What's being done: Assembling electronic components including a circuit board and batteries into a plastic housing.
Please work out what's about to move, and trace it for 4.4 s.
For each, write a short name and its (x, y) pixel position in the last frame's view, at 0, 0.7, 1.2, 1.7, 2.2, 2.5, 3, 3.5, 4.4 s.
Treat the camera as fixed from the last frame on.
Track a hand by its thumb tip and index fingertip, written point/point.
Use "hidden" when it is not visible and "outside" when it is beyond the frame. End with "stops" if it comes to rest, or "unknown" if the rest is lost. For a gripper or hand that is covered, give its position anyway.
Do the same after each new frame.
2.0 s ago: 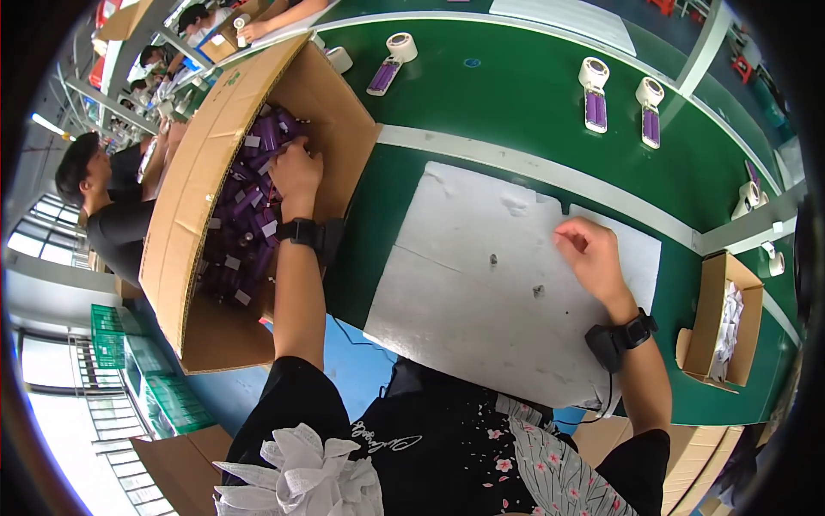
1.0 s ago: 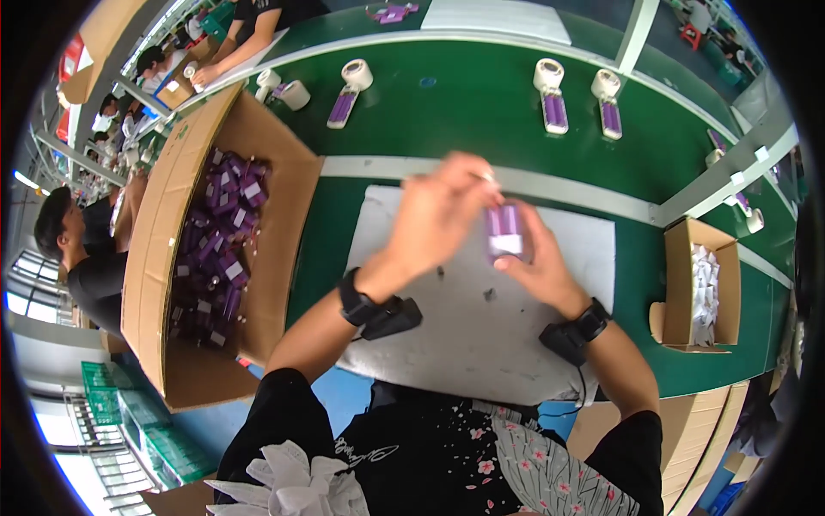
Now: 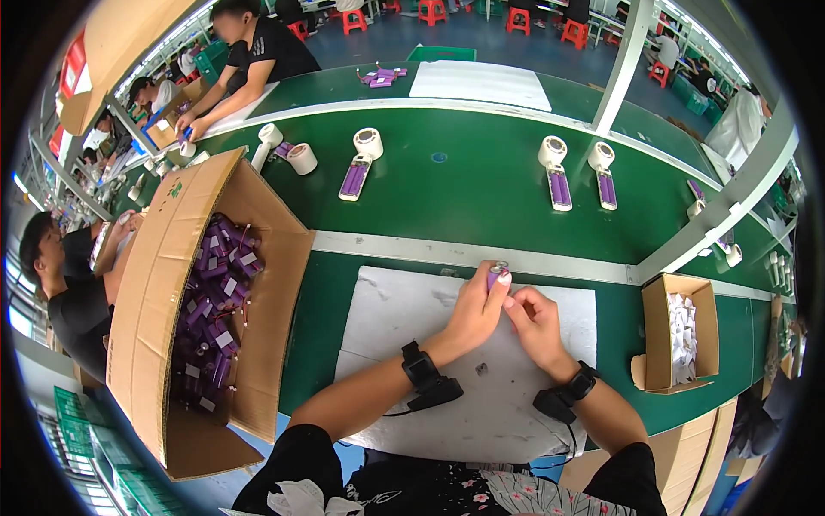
purple battery pack with wire lead: (496, 277) (512, 292) (512, 290) (507, 284) (504, 283) (500, 285) (500, 288) (497, 286) (481, 268)
left hand: (503, 277)/(507, 270) (516, 289)/(521, 272) (514, 288)/(521, 275) (504, 279)/(513, 269) (503, 279)/(510, 268) (507, 285)/(508, 264) (507, 290)/(507, 263) (504, 288)/(507, 267) (489, 270)/(488, 249)
right hand: (510, 299)/(506, 304) (507, 312)/(504, 324) (508, 313)/(504, 324) (501, 305)/(499, 321) (502, 304)/(497, 317) (500, 305)/(493, 312) (501, 301)/(495, 313) (502, 307)/(500, 317) (490, 294)/(504, 249)

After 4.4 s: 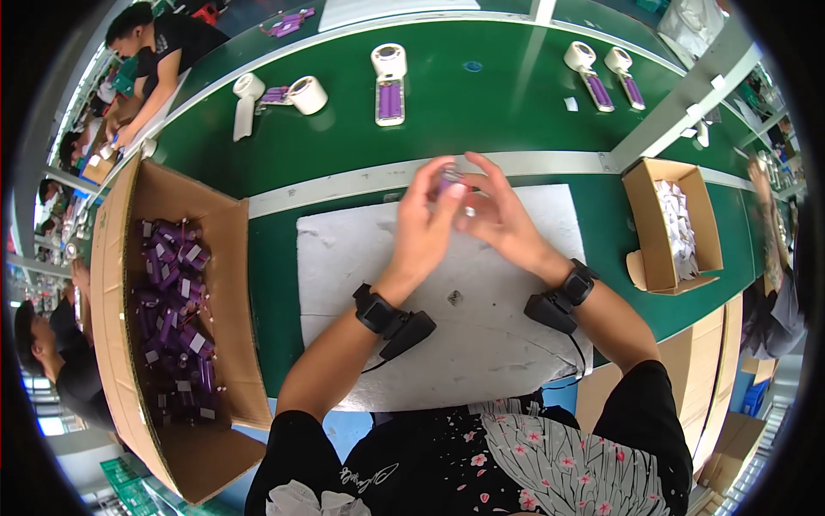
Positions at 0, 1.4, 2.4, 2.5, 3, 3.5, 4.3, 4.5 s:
purple battery pack with wire lead: (446, 183) (449, 202) (524, 215) (527, 225) (524, 264) (513, 271) (516, 270) (527, 261)
white handheld fan housing: (245, 103) (265, 86) (501, 235) (498, 242) (467, 250) (460, 254) (461, 258) (457, 262)
small green circuit board: hidden hidden (471, 218) (469, 236) (472, 254) stops
left hand: (456, 184)/(450, 159) (264, 116)/(251, 105) (485, 252)/(467, 213) (480, 254)/(473, 220) (471, 266)/(484, 240) (463, 259)/(482, 250) (469, 267)/(486, 248) (467, 265)/(482, 249)
right hand: (464, 211)/(469, 156) (435, 226)/(439, 200) (497, 230)/(509, 208) (500, 240)/(511, 219) (496, 260)/(506, 243) (492, 269)/(495, 254) (494, 270)/(494, 259) (494, 267)/(501, 249)

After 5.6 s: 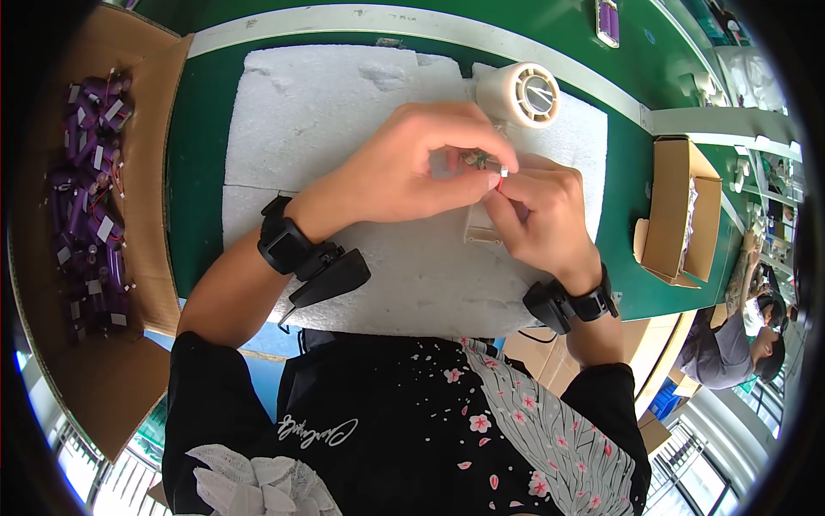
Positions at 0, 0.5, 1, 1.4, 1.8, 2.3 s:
purple battery pack with wire lead: (537, 199) (547, 191) (553, 183) (546, 183) (545, 182) hidden
small green circuit board: (481, 161) (481, 145) (481, 130) (483, 131) (488, 136) (488, 137)
left hand: (482, 180)/(500, 171) (486, 159)/(481, 158) (478, 161)/(499, 124) (476, 162)/(499, 122) (480, 165)/(502, 127) (472, 160)/(498, 131)
right hand: (490, 192)/(500, 203) (503, 169)/(511, 174) (508, 165)/(508, 154) (500, 172)/(498, 165) (504, 171)/(499, 168) unknown

